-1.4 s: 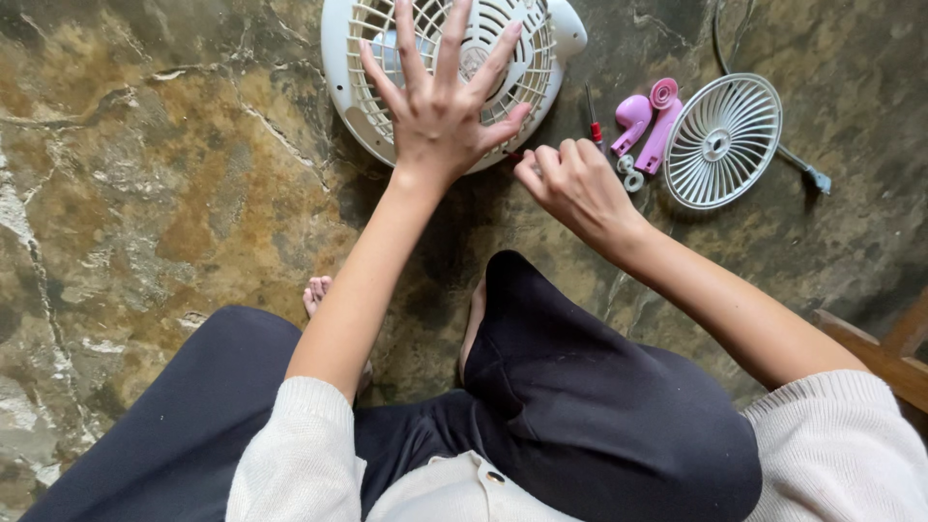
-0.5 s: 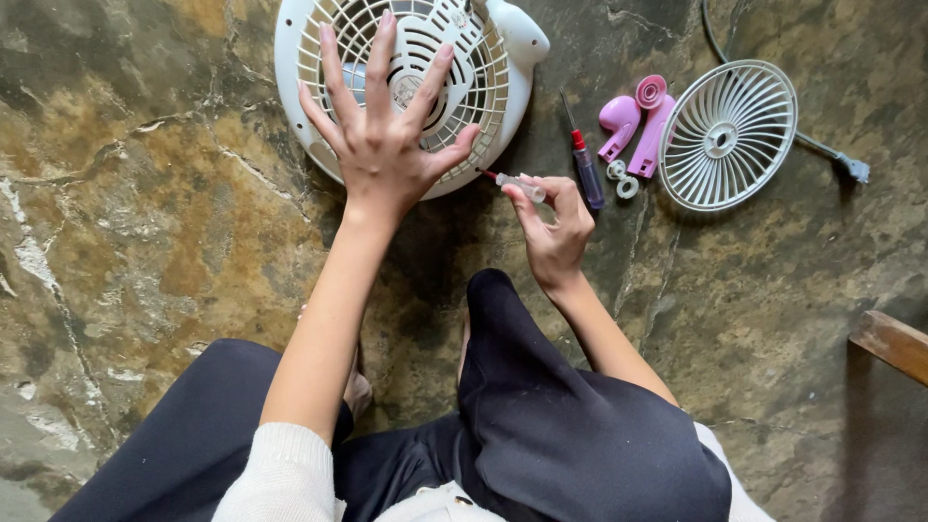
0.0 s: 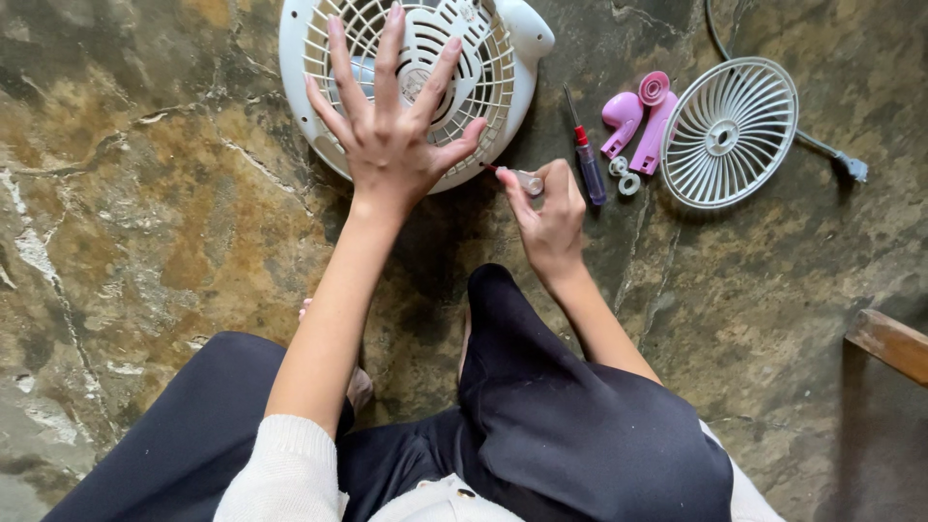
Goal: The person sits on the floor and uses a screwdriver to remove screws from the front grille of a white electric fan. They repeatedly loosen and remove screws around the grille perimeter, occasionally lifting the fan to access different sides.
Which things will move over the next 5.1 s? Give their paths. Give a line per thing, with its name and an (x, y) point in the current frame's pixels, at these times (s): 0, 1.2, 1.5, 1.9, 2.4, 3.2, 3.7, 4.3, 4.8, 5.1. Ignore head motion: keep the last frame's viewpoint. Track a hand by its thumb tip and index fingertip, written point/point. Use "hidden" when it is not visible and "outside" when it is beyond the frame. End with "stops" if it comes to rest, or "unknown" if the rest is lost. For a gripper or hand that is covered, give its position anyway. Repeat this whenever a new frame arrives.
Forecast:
white electric fan: (406, 75) (406, 75) (406, 75) (406, 75) (406, 75) (406, 75) (406, 75) (406, 75) (407, 52) (398, 50)
small clear-handled screwdriver with red shaft: (516, 177) (492, 181) (485, 182) hidden hidden hidden hidden (472, 167) (516, 156) (556, 110)
left hand: (481, 119)/(459, 45) (496, 160)/(519, 185) (491, 168)/(522, 167) (492, 161)/(514, 182) (504, 151)/(524, 168) (491, 164)/(513, 150) (492, 159)/(517, 158) (487, 185)/(512, 196) (292, 49)/(311, 70) (288, 55)/(307, 62)
right hand: (502, 174)/(535, 184) (495, 185)/(507, 180) (494, 200)/(498, 194) (536, 212)/(506, 212) (482, 197)/(501, 179) (511, 184)/(496, 170) (522, 171)/(489, 176) (507, 188)/(506, 172) (543, 177)/(539, 153) (573, 107)/(570, 98)

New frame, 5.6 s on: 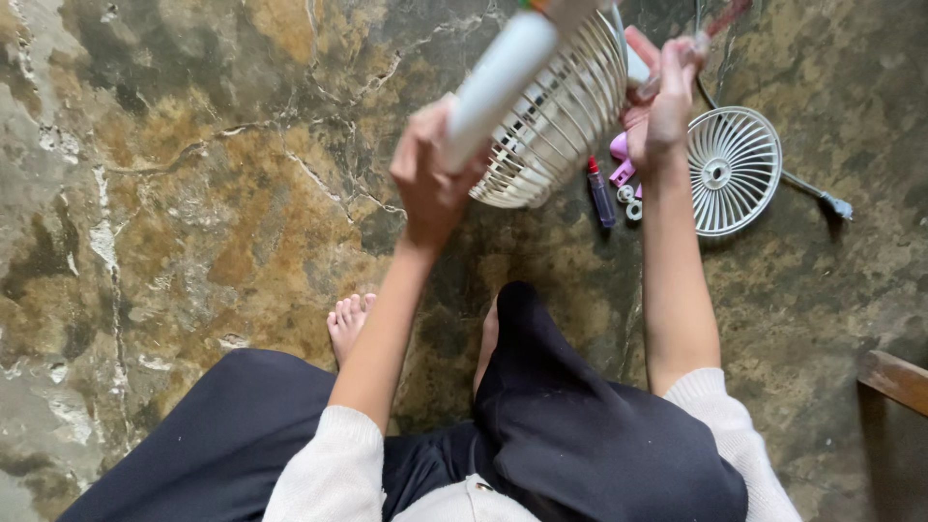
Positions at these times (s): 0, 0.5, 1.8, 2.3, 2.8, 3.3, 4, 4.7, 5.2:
white electric fan: (536, 94) (570, 142) (459, 106) (456, 117) (456, 122) stops
small clear-handled screwdriver with red shaft: (699, 43) hidden (618, 61) (539, 228) (525, 216) (507, 206) (505, 208) (513, 213) (518, 217)
left hand: (494, 134)/(455, 105) (560, 228)/(539, 193) (359, 87)/(373, 86) (362, 91)/(374, 91) (365, 94)/(376, 95) (366, 96)/(379, 95) (364, 100)/(379, 101) stops
right hand: (666, 49)/(646, 35) (653, 126)/(640, 119) (600, 91)/(597, 83) (539, 239)/(547, 223) (529, 224)/(542, 222) (522, 217)/(529, 217) (515, 219)/(526, 217) (520, 226)/(527, 231) (520, 238)/(525, 224)

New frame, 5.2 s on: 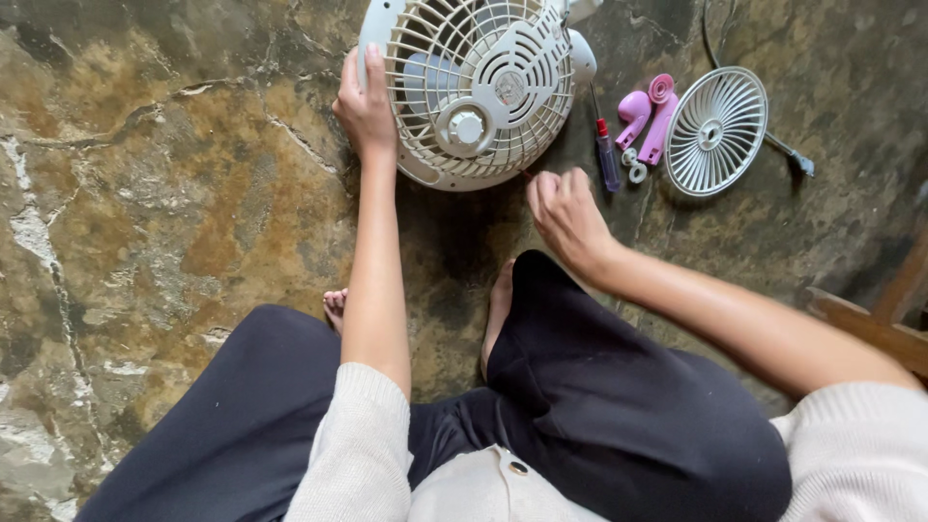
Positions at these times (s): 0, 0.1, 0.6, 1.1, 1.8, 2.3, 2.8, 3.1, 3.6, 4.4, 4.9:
white electric fan: (467, 81) (465, 86) (471, 83) (471, 85) (475, 86) (473, 86) (472, 87) (480, 93) (493, 75) stops
small clear-handled screwdriver with red shaft: (545, 182) (546, 183) (601, 157) stops
purple-handled screwdriver with red collar: (605, 141) (605, 141) (611, 137) (636, 146) (582, 198) (569, 178) (550, 178) (541, 178) (550, 167) hidden hidden
left hand: (371, 55)/(379, 55) (371, 56)/(380, 57) (374, 53)/(379, 55) (375, 53)/(373, 50) (358, 59)/(384, 61) (356, 68)/(379, 69) (355, 77)/(368, 59) (362, 78)/(381, 58) (524, 205)/(524, 189) (547, 187)/(551, 171) (568, 179)/(573, 161)
right hand: (551, 204)/(556, 189) (574, 213)/(572, 195) (612, 170)/(630, 151) (646, 179)/(665, 157) (603, 209)/(609, 201) (580, 184)/(596, 192) (562, 196)/(569, 187) (572, 194)/(553, 173) (569, 196)/(569, 190) (564, 221)/(565, 201) (640, 171)/(627, 188)

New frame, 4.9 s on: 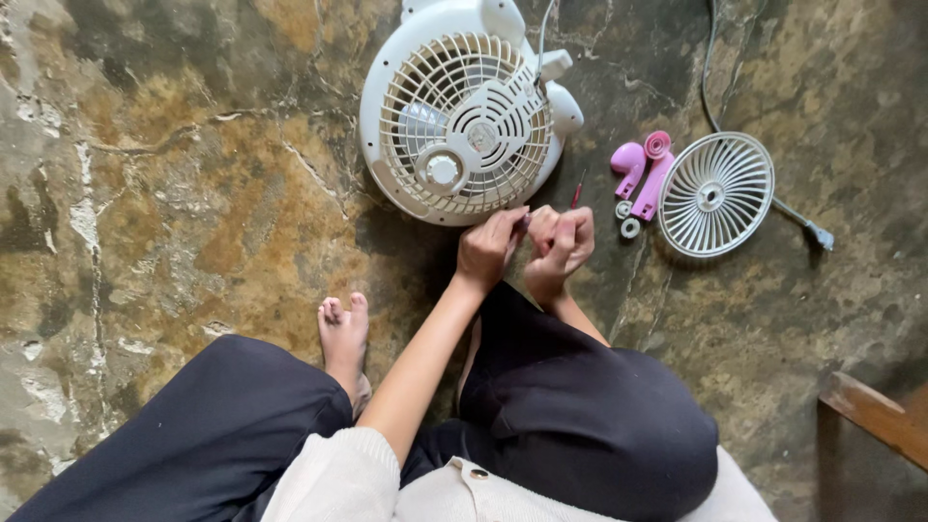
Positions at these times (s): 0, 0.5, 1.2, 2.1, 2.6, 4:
left hand: (520, 221)/(522, 205) (552, 241)/(561, 187) (549, 217)/(542, 198) (543, 211)/(540, 190) (544, 243)/(538, 207) (535, 243)/(530, 236)
right hand: (567, 216)/(558, 231) (521, 229)/(546, 235) (578, 236)/(562, 234) (535, 264)/(536, 241) (522, 231)/(532, 254) (534, 273)/(527, 274)

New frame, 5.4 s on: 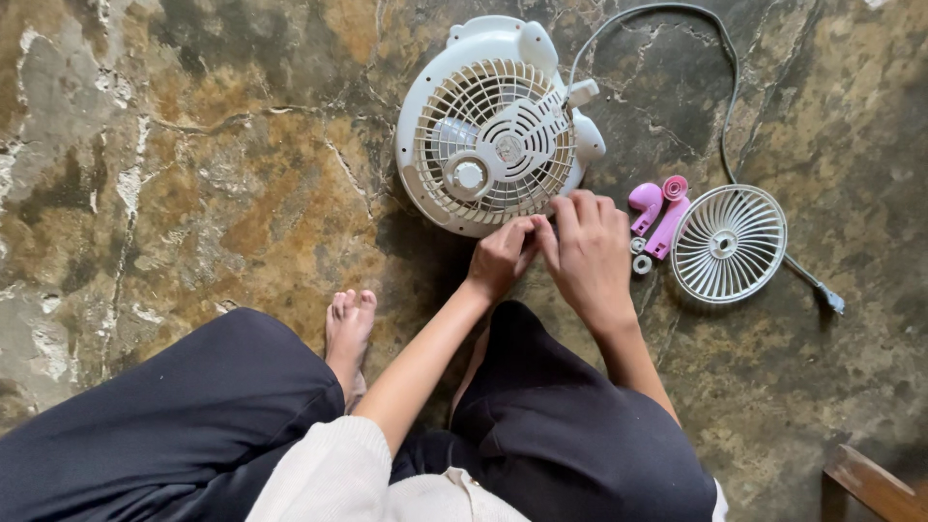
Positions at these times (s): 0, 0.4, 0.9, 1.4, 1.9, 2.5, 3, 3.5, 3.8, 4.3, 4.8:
purple-handled screwdriver with red collar: (534, 232) (539, 231) (545, 224) (537, 223) (529, 222) (540, 230) (541, 230) (542, 230) (570, 217) (612, 196) (650, 177)
left hand: (536, 241)/(529, 230) (542, 247)/(540, 214) (542, 242)/(536, 220) (542, 258)/(548, 224) (531, 242)/(533, 219) (526, 243)/(538, 222) (517, 228)/(527, 209) (514, 213)/(528, 138) stops
right hand: (532, 226)/(558, 227) (543, 243)/(550, 230) (530, 239)/(562, 223) (551, 248)/(536, 224) (533, 233)/(549, 227) (529, 242)/(554, 212) (549, 244)/(531, 224) (543, 239)/(571, 245) (553, 247)/(544, 234) (553, 248)/(545, 232) (641, 203)/(658, 205)

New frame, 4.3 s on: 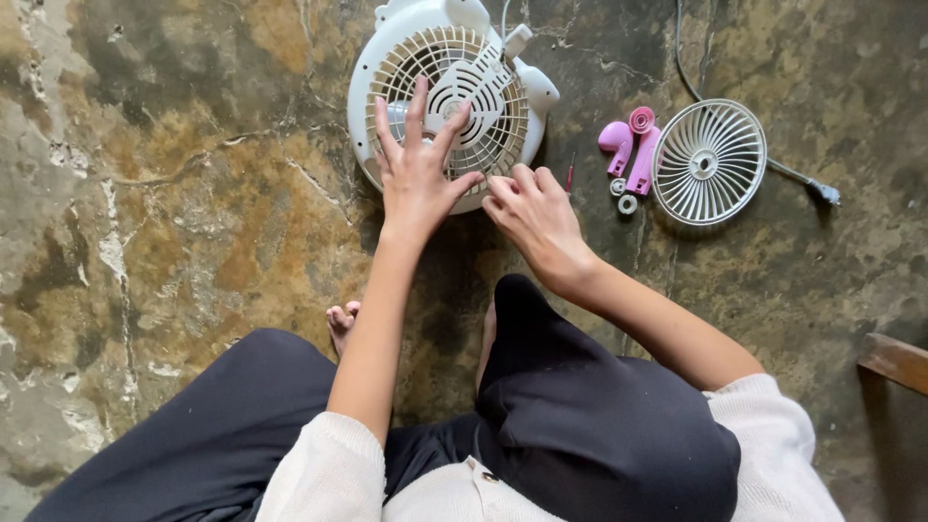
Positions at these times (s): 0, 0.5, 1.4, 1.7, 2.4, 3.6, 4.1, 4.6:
white electric fan: (447, 106) (447, 106) (442, 113) (533, 123) (551, 144) (430, 135) (430, 129) (423, 119)
purple-handled screwdriver with red collar: (576, 151) (614, 122) (583, 130) (583, 130) (583, 130) (583, 130) (583, 130) (584, 108)
left hand: (477, 188)/(470, 108) (481, 191)/(468, 110) (356, 118)/(362, 126) (499, 177)/(457, 153) (520, 190)/(477, 170) (351, 170)/(349, 165) (356, 176)/(369, 173) (366, 189)/(359, 186)
right hand: (520, 220)/(509, 205) (607, 151)/(626, 149) (526, 189)/(510, 184) (528, 172)/(506, 165) (542, 191)/(528, 190) (620, 104)/(618, 97) (615, 118)/(614, 114) (584, 135)/(598, 129)

